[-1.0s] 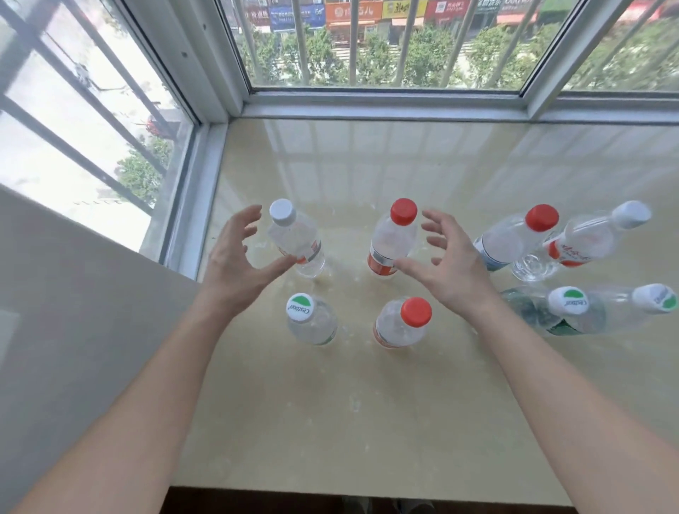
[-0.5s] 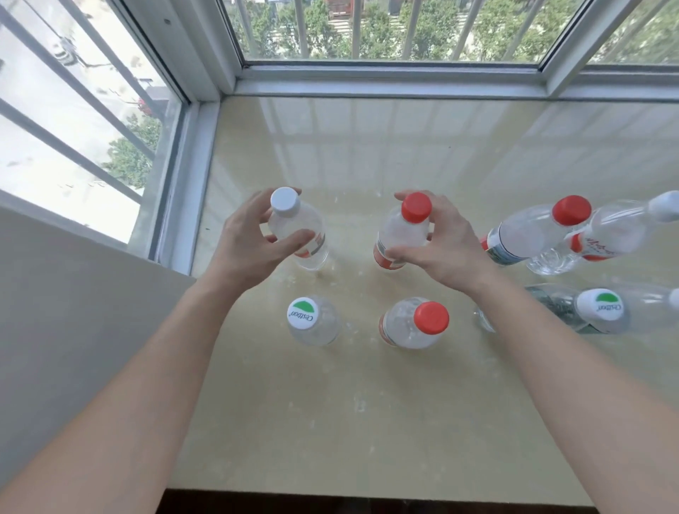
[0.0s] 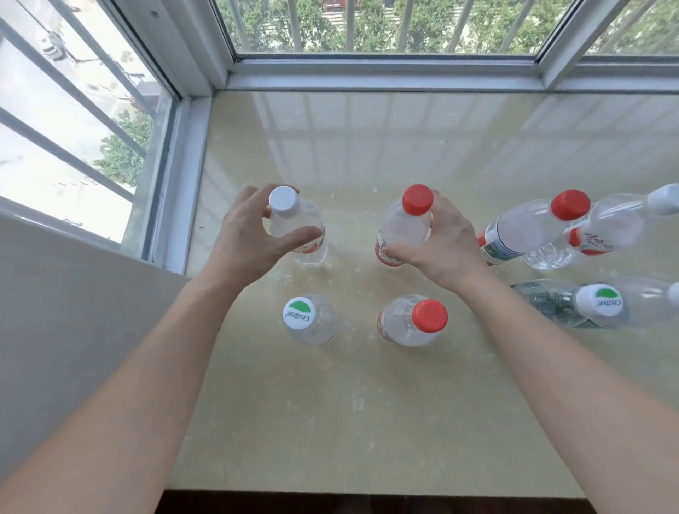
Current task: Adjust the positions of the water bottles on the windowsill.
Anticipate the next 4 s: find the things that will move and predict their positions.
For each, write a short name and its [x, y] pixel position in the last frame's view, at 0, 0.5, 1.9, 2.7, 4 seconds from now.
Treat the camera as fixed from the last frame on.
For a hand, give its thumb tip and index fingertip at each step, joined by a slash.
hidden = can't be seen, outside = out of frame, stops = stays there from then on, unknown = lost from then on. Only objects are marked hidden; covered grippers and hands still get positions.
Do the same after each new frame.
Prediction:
clear bottle with white cap and red label: [297, 226] [309, 230] [311, 235] stops
left hand: [318, 232]/[298, 195] [317, 242]/[306, 203] [306, 237]/[275, 166] [572, 263]/[553, 202] [562, 247]/[532, 210]
right hand: [384, 248]/[405, 208] [389, 257]/[403, 218] [395, 256]/[417, 177] outside [586, 251]/[591, 210]

